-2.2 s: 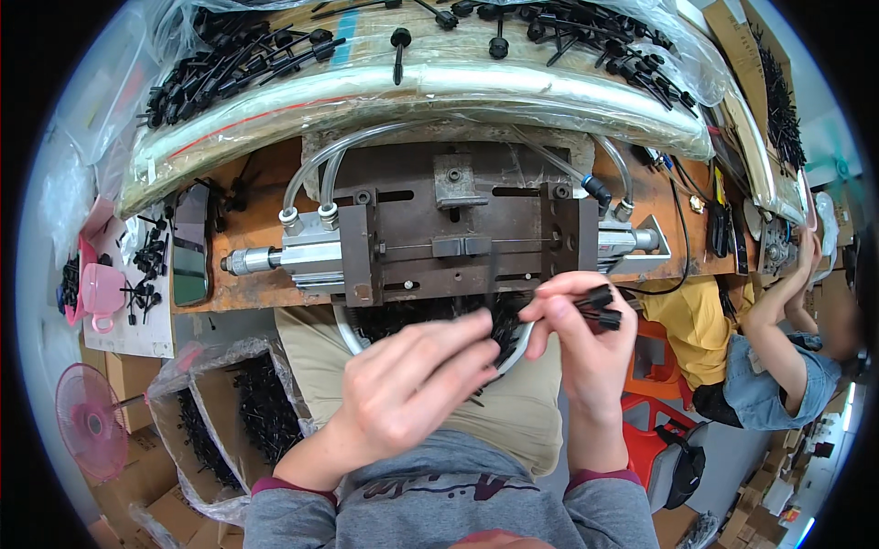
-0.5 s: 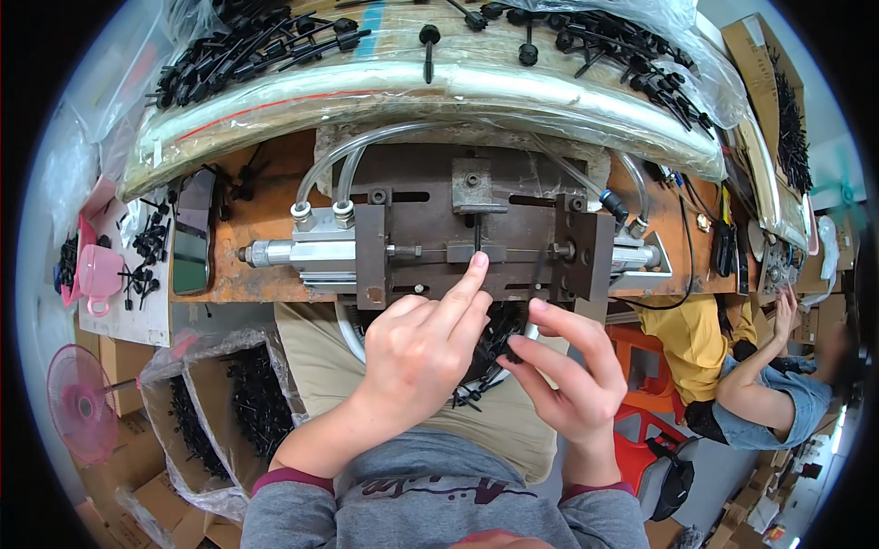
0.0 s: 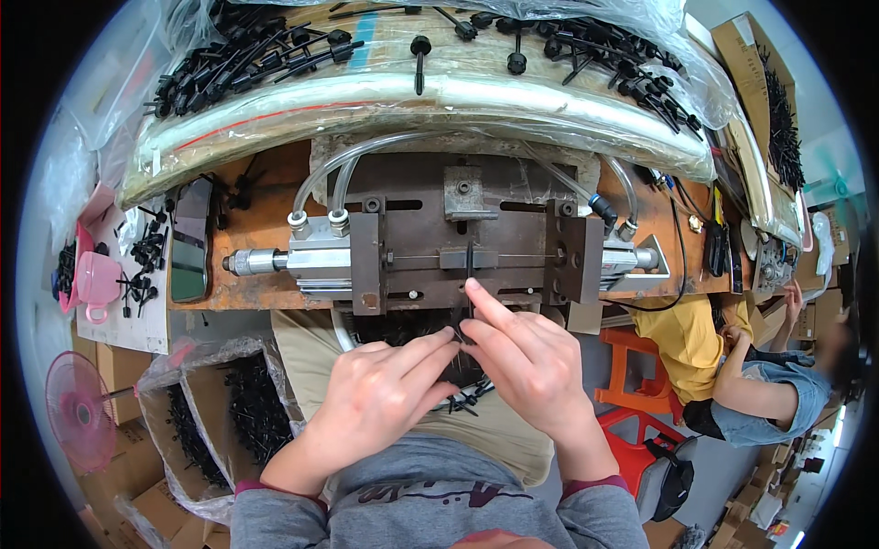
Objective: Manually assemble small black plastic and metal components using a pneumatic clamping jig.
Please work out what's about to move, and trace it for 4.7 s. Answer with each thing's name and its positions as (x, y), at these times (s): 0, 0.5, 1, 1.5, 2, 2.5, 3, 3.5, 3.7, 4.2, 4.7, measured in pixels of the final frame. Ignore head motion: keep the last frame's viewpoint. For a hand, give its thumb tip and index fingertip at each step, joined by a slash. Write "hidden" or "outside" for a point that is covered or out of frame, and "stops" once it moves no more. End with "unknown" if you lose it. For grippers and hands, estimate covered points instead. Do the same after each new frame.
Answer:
small bunch of black stems: (468, 281) (470, 246) hidden hidden hidden hidden hidden hidden hidden hidden hidden
handful of black stems: (577, 44) (577, 44) (567, 53) (520, 57) (625, 11) (520, 310) (579, 300) (563, 334) (560, 344) (541, 379) (569, 353)
black plastic stem: hidden hidden hidden hidden hidden hidden (466, 275) (469, 250) (469, 249) hidden hidden
left hand: (449, 389)/(451, 353) (465, 409)/(462, 387) (461, 415)/(459, 405) (460, 415)/(457, 408) (452, 407)/(454, 398) (481, 389)/(474, 335) (466, 356)/(470, 327) (466, 331)/(468, 307) (466, 333)/(468, 304) (493, 413)/(506, 366) (457, 457)/(458, 389)
right hand: (481, 346)/(479, 326) (483, 334)/(481, 316) (599, 60)/(576, 26) (535, 62)/(517, 43) (592, 3)/(583, 6) (511, 346)/(504, 317) (549, 318)/(572, 309) (581, 319)/(590, 312) (578, 326)/(582, 320) (539, 363)/(546, 348) (591, 336)/(593, 325)

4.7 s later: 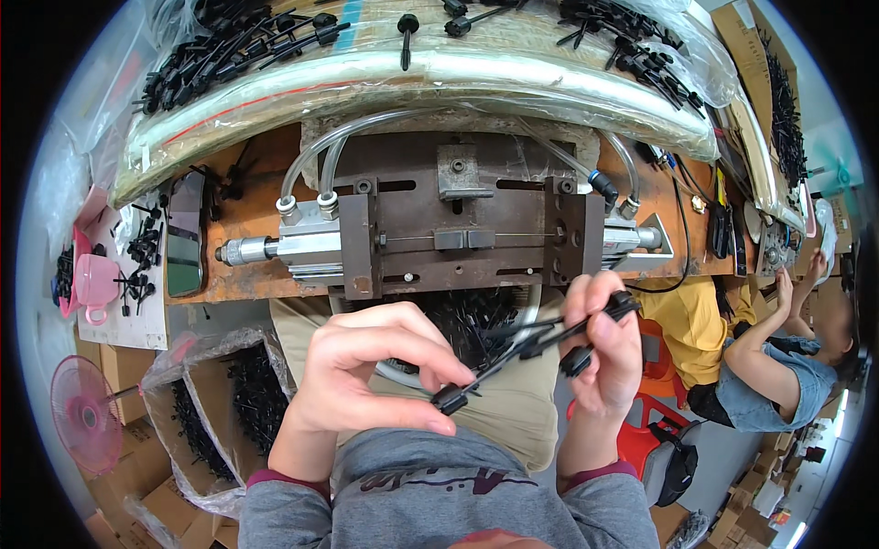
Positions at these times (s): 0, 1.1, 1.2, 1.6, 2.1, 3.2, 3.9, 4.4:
handful of black stems: (570, 336) (562, 310) (550, 301) (571, 287) (587, 314) (532, 336) (592, 339) (562, 326)
black plastic stem: (474, 383) (465, 254) (465, 254) hidden hidden hidden hidden hidden
black plastic stem: hidden hidden hidden (488, 303) (467, 232) (396, 395) hidden hidden
black plastic stem: hidden hidden hidden hidden hidden (510, 383) (463, 231) (464, 255)
left hand: (455, 446)/(454, 375) (497, 371)/(491, 322) (513, 394)/(507, 343) (483, 378)/(493, 339) (463, 314)/(472, 286) (490, 429)/(495, 387) (461, 315)/(466, 291) (496, 377)/(512, 352)
right hand: (592, 318)/(594, 307) (531, 352)/(534, 317) (509, 353)/(511, 320) (535, 328)/(535, 304) (571, 337)/(591, 326) (581, 301)/(545, 271) (596, 333)/(613, 314) (536, 321)/(559, 312)

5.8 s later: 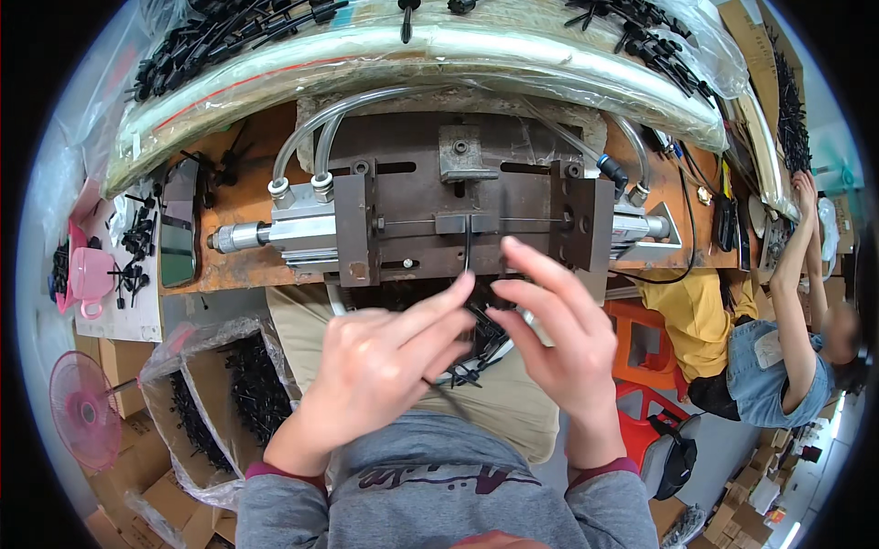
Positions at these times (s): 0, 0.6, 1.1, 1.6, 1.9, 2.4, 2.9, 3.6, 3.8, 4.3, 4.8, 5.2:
handful of black stems: (492, 318) (470, 228) hidden hidden hidden hidden hidden hidden hidden hidden hidden hidden
black plastic stem: (467, 254) (461, 305) (457, 345) (413, 323) (413, 326) (414, 333) (415, 340) (312, 317) (273, 307) (167, 274) (143, 293) (164, 268)
black plastic stem: hidden hidden hidden hidden hidden (456, 361) (468, 342) (423, 334) (427, 349) (178, 350) (150, 355) (184, 317)
left hand: (454, 351)/(453, 323) (431, 365)/(424, 328) (445, 368)/(467, 381) (421, 338)/(432, 334) (428, 340)/(427, 301) (439, 384)/(451, 347) (433, 358)/(451, 384) (432, 364)/(423, 337) (433, 367)/(422, 349) (193, 335)/(222, 329) (158, 344)/(179, 332) (186, 302)/(217, 287)
right hand: (504, 315)/(510, 290) (479, 297)/(478, 273) (474, 337)/(460, 317) (487, 346)/(495, 333) (501, 340)/(504, 328) (498, 369)/(494, 347) (485, 317)/(465, 309) (412, 340)/(415, 323) (462, 295)/(459, 292) (412, 187)/(402, 131) (55, 160)/(85, 139) (122, 291)/(133, 279)

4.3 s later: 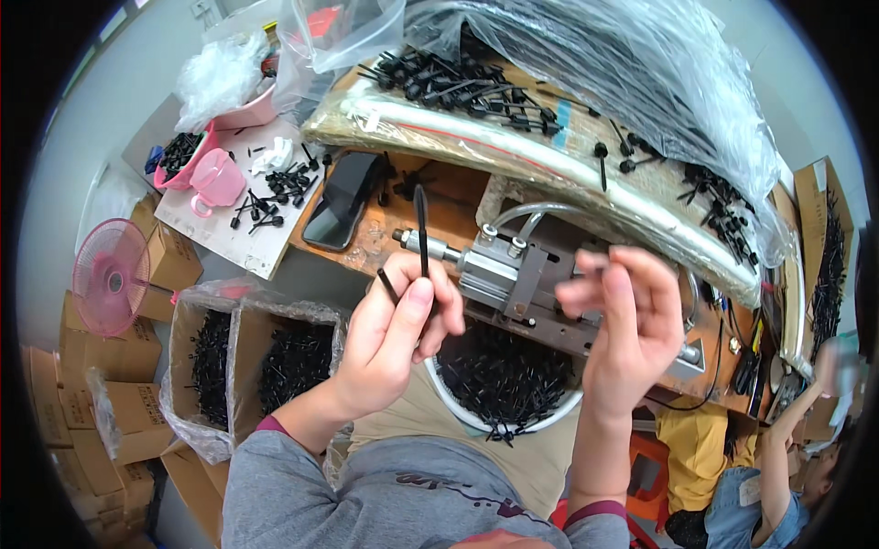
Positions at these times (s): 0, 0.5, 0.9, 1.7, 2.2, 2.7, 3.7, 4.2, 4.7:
black plastic stem: (422, 233) (363, 229) (415, 227) hidden hidden hidden hidden hidden hidden
black plastic stem: (389, 287) (329, 276) (380, 268) (322, 238) hidden hidden hidden hidden hidden
black plastic stem with cap: (602, 162) (602, 162) (602, 162) (602, 162) (612, 163) (608, 333) (585, 303) hidden hidden
left hand: (418, 284)/(442, 294) (351, 272)/(376, 276) (399, 260)/(425, 265) (340, 233)/(373, 233) (546, 63)/(539, 30) (556, 399)/(580, 371) (564, 362)/(570, 344) (492, 416)/(496, 398) (436, 300)/(440, 283)
right hand: (613, 274)/(616, 247) (385, 76)/(395, 85) (398, 219)/(390, 216) (594, 75)/(591, 67) (625, 166)/(613, 158) (585, 344)/(578, 350) (523, 448)/(561, 413) (496, 422)/(545, 377) (498, 396)/(548, 353)

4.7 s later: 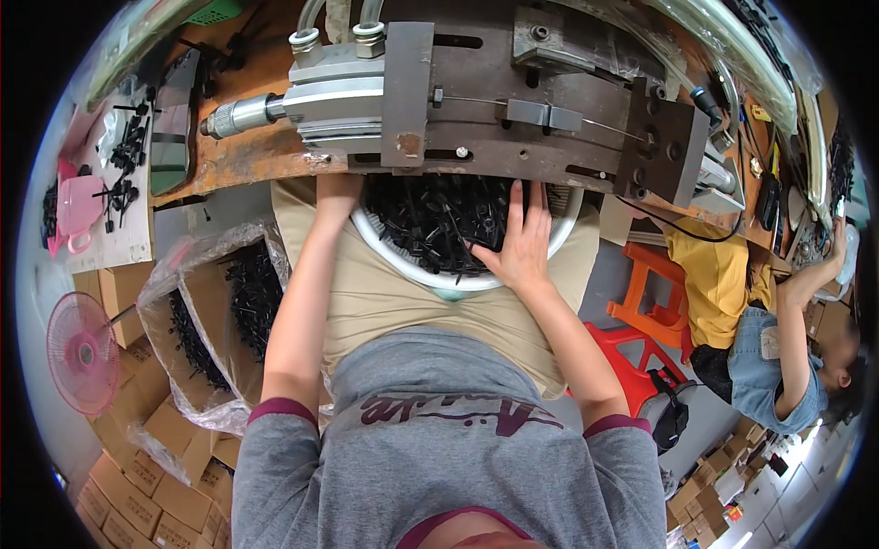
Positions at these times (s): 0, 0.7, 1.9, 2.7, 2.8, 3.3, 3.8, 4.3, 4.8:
left hand: (358, 158)/(356, 137) (358, 186)/(343, 153) (401, 278)/(421, 255) (417, 271)/(434, 243) (428, 274)/(450, 250) (421, 277)/(446, 253) (426, 289)/(451, 271) (470, 311)/(507, 285) (469, 311)/(508, 279)
right hand: (469, 245)/(515, 180) (469, 220)/(507, 155) unknown

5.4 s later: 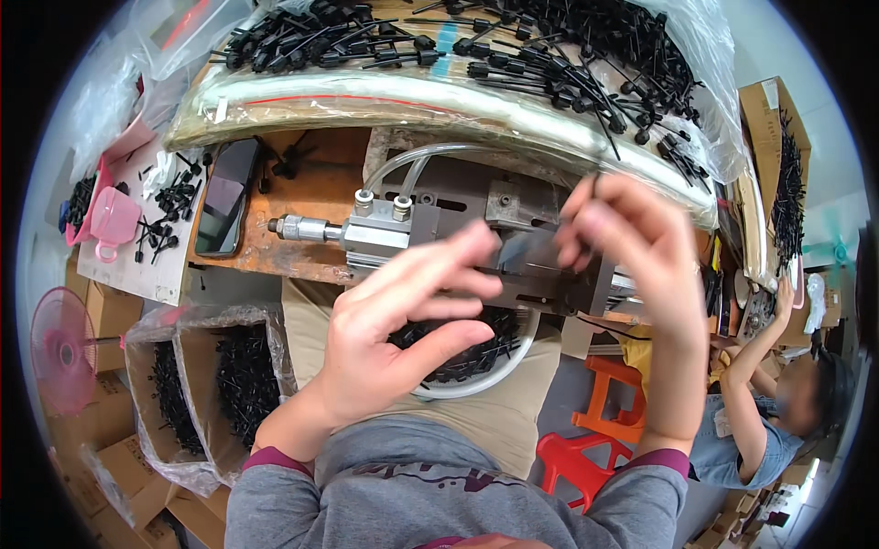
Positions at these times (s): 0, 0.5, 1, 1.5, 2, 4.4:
black plastic stem: (511, 258) (505, 257) (504, 256) (497, 305) hidden hidden
black plastic stem: (591, 199) (587, 258) (582, 295) (517, 286) (504, 257) hidden
bunch of black stems: hidden hidden hidden hidden (627, 119) (634, 312)
left hand: (484, 327)/(482, 232) (487, 328)/(495, 305) (482, 328)/(494, 307) (459, 374)/(478, 349) (469, 404)/(477, 370) (466, 358)/(490, 328)
right hand: (585, 210)/(566, 206) (597, 294)/(619, 261) (557, 354)/(581, 315) (510, 341)/(519, 323) (504, 340)/(504, 310) (581, 310)/(588, 285)

